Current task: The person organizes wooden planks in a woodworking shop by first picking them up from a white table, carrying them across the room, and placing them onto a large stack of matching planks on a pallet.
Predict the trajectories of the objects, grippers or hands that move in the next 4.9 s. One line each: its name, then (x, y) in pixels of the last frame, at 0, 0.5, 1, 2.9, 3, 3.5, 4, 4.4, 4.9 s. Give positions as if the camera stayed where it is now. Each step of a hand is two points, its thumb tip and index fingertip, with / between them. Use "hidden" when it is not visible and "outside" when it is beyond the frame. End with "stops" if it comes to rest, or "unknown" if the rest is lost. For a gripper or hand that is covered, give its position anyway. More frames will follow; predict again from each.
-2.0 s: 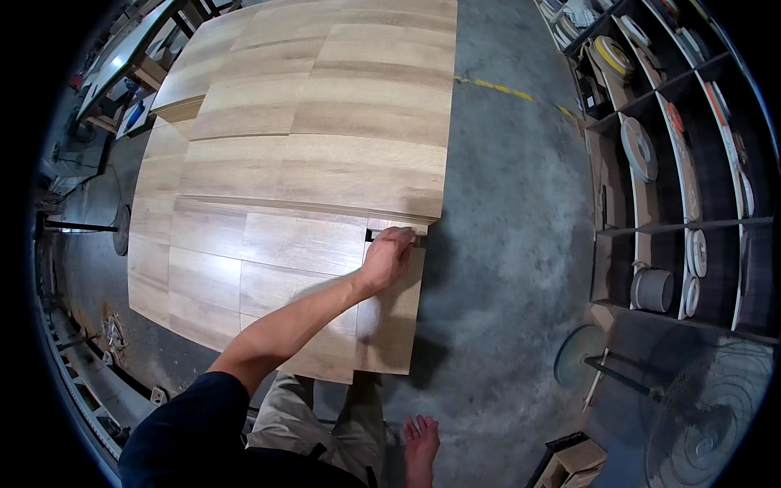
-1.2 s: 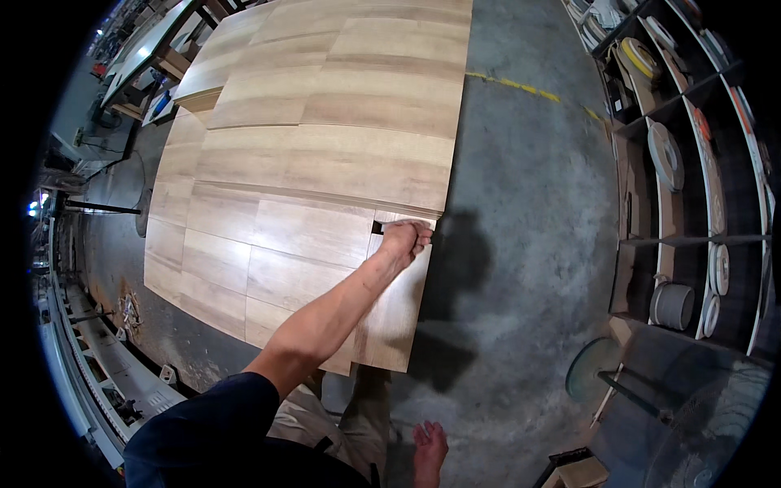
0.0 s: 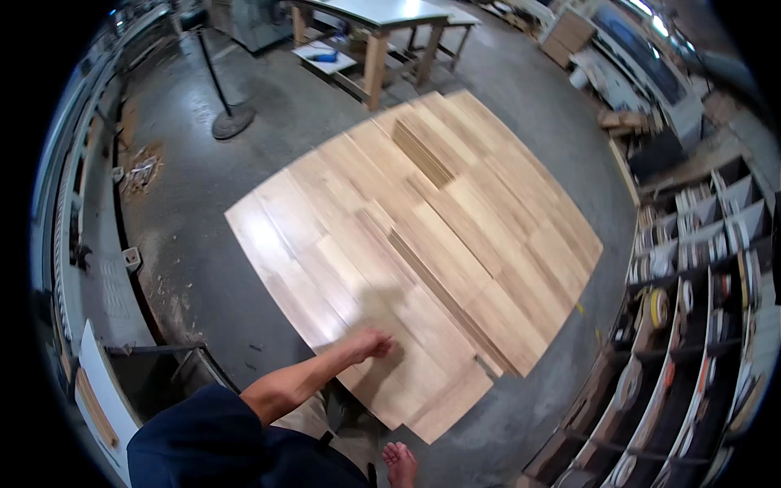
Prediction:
wooden plank: hidden (96, 405) (96, 405) (115, 405) (128, 380) (348, 285) (432, 254) (436, 257) (437, 258)
left hand: (390, 335)/(392, 341) (178, 391)/(183, 389) (142, 451)/(146, 455) (136, 466)/(138, 464) (130, 425)/(130, 418) (291, 279)/(300, 256) (387, 228)/(396, 218) (392, 227)/(398, 218) (395, 226)/(399, 216)
right hand: (402, 446)/(396, 442) (383, 375)/(383, 385) (327, 369)/(330, 381) (115, 375)/(116, 370) (152, 360)/(155, 356) (405, 340)/(406, 337) (450, 312)/(450, 310) (455, 311)/(447, 309) (457, 311)/(449, 313)

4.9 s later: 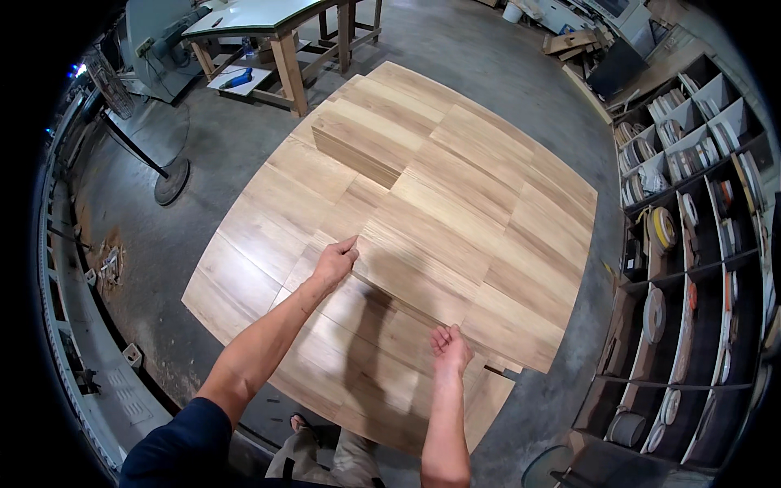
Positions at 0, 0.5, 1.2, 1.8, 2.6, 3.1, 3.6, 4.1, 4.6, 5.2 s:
left hand: (356, 252)/(357, 238) (361, 251)/(362, 257) (365, 251)/(354, 253) (347, 247)/(344, 246) outside outside outside outside outside outside
right hand: (455, 324)/(447, 329) (563, 360)/(575, 365) (556, 351)/(548, 363) (568, 355)/(560, 356) (184, 340)/(187, 338) (167, 457)/(166, 450) (155, 487)/(151, 481) (144, 483)/(144, 477) outside/(150, 487) (127, 475)/(133, 476)

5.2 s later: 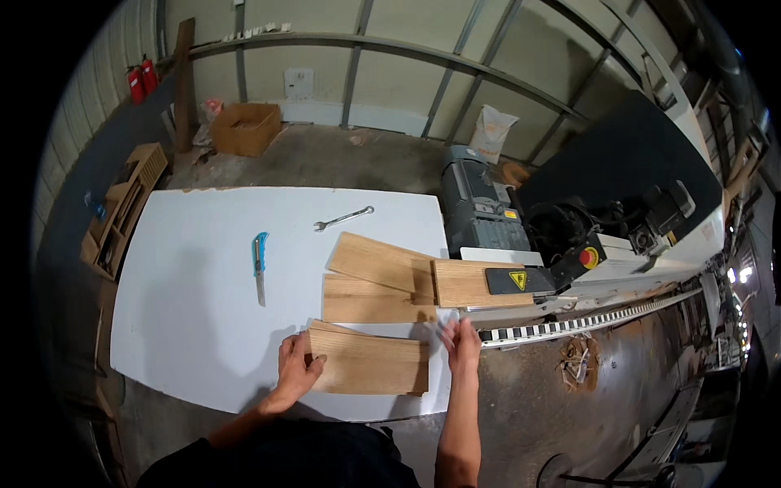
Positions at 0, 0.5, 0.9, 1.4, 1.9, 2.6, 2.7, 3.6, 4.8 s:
stack of wooden planks: (366, 362) (366, 362) (366, 362) (366, 362) (366, 362) (368, 364) (366, 364) (351, 346) (359, 331)
wooden plank: (369, 364) (341, 364) hidden hidden hidden hidden hidden hidden hidden
wooden plank: (476, 283) (416, 338) (371, 365) (369, 365) (369, 365) hidden hidden hidden hidden
wooden plank: (381, 261) (381, 261) (381, 261) (387, 265) (381, 294) hidden hidden hidden hidden
left hand: (321, 360)/(306, 333) (364, 354)/(361, 338) (318, 345)/(311, 324) (346, 265)/(339, 275) (338, 295)/(333, 293) (322, 357)/(318, 346) (326, 356)/(323, 345) (310, 354)/(294, 307) (310, 332)/(302, 289)
right hand: (468, 319)/(458, 321) (398, 369)/(394, 367) (371, 387)/(364, 390) (430, 290)/(435, 296) (431, 304)/(434, 308) (427, 367)/(435, 368) (421, 362)/(425, 365) (399, 377)/(429, 345) (405, 357)/(422, 331)

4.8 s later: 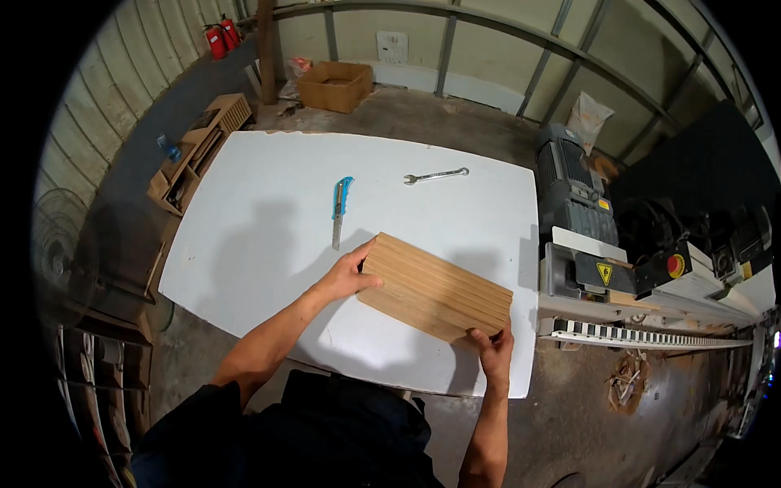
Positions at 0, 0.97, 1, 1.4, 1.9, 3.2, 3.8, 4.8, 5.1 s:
stack of wooden planks: (434, 290) (389, 226) (389, 227) (392, 233) (424, 254) (438, 305) (430, 483) outside outside
left hand: (380, 284)/(380, 239) (297, 254)/(283, 163) (296, 254)/(282, 164) (304, 253)/(295, 168) (342, 270)/(335, 191) (375, 307)/(375, 269) (416, 434)/(457, 428) outside outside
right hand: (473, 329)/(496, 306) (502, 291)/(523, 258) (502, 290)/(522, 259) (500, 294)/(521, 263) (499, 315)/(518, 289) (474, 346)/(499, 322) outside outside outside

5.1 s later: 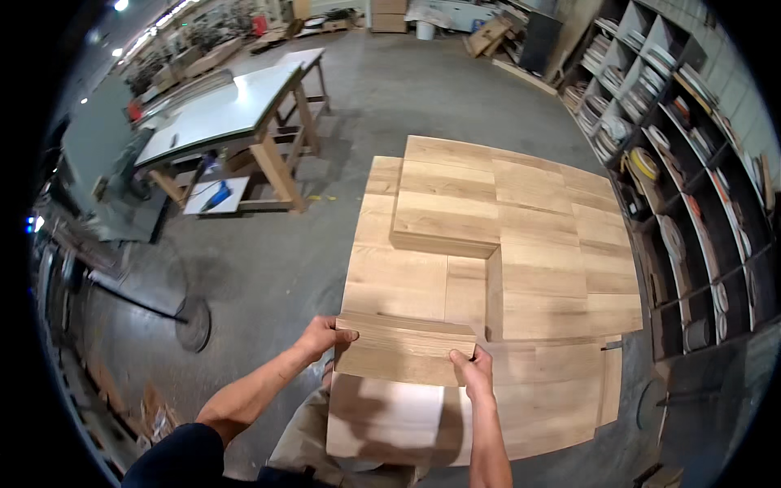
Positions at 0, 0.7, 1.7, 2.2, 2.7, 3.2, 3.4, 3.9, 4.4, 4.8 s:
stack of wooden planks: (404, 350) (420, 271) (442, 270) stops
left hand: (356, 335)/(354, 330) (390, 256)/(387, 253) (408, 265)/(405, 265) (408, 272)/(405, 273) (404, 265)/(409, 257) (394, 259)/(402, 247) (395, 256)/(402, 251) (401, 305)/(401, 300) (448, 316)/(450, 317) (472, 309)/(472, 302)
right hand: (453, 352)/(457, 342) (466, 274)/(469, 275) (471, 296)/(468, 297) (466, 294)/(461, 295) (475, 300)/(464, 298) (474, 298)/(465, 301) (478, 297)/(466, 299) (459, 354)/(447, 352) (422, 447)/(415, 441) (404, 479)/(398, 474)

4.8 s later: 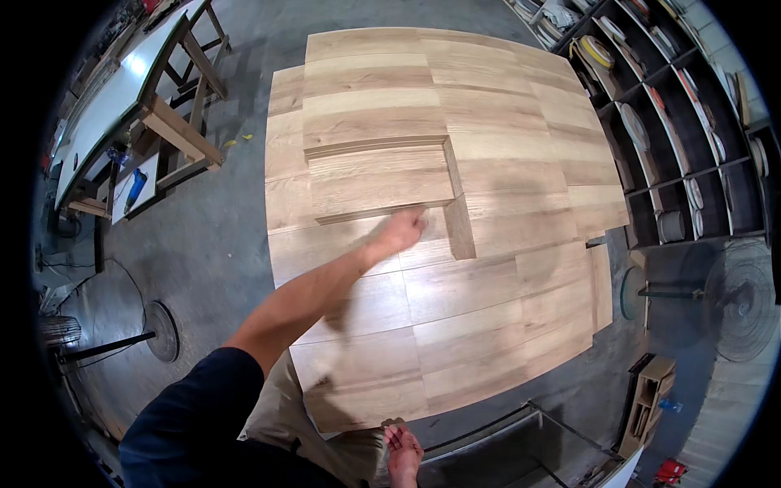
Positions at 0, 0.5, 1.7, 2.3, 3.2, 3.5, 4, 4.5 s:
left hand: (425, 220)/(423, 211) (388, 276)/(386, 272) outside outside outside outside outside outside
right hand: (409, 432)/(401, 426) (429, 435)/(423, 432) outside outside outside outside outside unknown

